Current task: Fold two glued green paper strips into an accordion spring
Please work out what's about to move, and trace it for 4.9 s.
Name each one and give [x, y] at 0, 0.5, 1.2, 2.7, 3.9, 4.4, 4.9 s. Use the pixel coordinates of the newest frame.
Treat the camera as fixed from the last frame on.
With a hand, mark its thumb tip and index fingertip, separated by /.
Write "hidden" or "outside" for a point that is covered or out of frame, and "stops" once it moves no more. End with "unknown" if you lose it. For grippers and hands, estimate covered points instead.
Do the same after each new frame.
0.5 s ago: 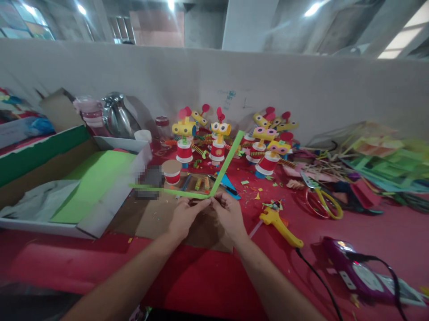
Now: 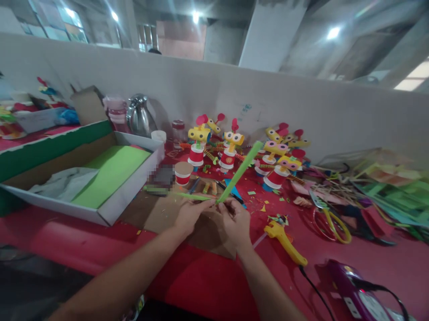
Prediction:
two glued green paper strips: [219, 201] [240, 205] [212, 242] [215, 212] [214, 213] [214, 211] [216, 214]
left hand: [214, 200]/[214, 199] [133, 186]/[130, 189] [210, 249]/[213, 258] [214, 216]/[210, 215] [215, 214]/[211, 211] [215, 214]/[209, 211] [221, 219]/[212, 221]
right hand: [219, 203]/[219, 204] [239, 208]/[239, 210] [210, 246]/[213, 248] [215, 214]/[213, 211] [215, 216]/[212, 211] [216, 215]/[212, 217] [219, 215]/[218, 222]

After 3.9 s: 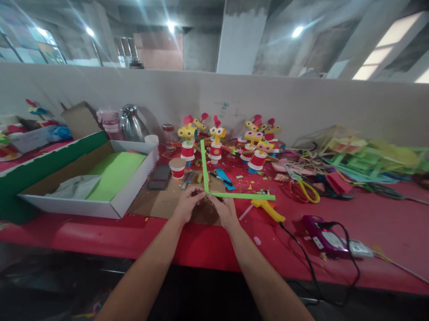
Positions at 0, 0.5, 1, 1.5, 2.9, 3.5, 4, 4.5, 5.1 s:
left hand: [208, 192]/[205, 192] [208, 193]/[204, 192] [213, 196]/[207, 200] [210, 192]/[206, 197] [209, 198]/[209, 200] [211, 196]/[210, 198] unknown
right hand: [208, 195]/[206, 193] [209, 194]/[207, 197] [211, 194]/[212, 199] [208, 193]/[206, 195] [211, 193]/[210, 194] [212, 193]/[210, 193] [211, 193]/[209, 192] [208, 195]/[207, 190] [210, 193]/[212, 190]

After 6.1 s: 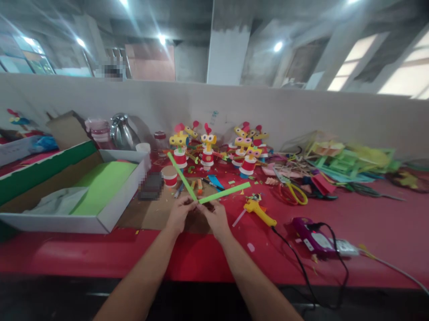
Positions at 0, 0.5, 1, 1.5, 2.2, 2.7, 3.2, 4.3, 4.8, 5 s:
two glued green paper strips: [198, 202] [201, 199] [203, 201] [208, 198] [204, 199] stops
left hand: [200, 201]/[197, 204] [202, 201]/[201, 204] [203, 202]/[201, 201] [208, 200]/[207, 205] [205, 199]/[204, 205] stops
right hand: [197, 204]/[197, 198] [202, 201]/[199, 201] [203, 201]/[203, 205] [208, 199]/[209, 203] [206, 199]/[204, 204] [202, 200]/[202, 206] [202, 201]/[201, 201] [204, 202]/[204, 206] [203, 202]/[202, 202] [204, 202]/[202, 202]

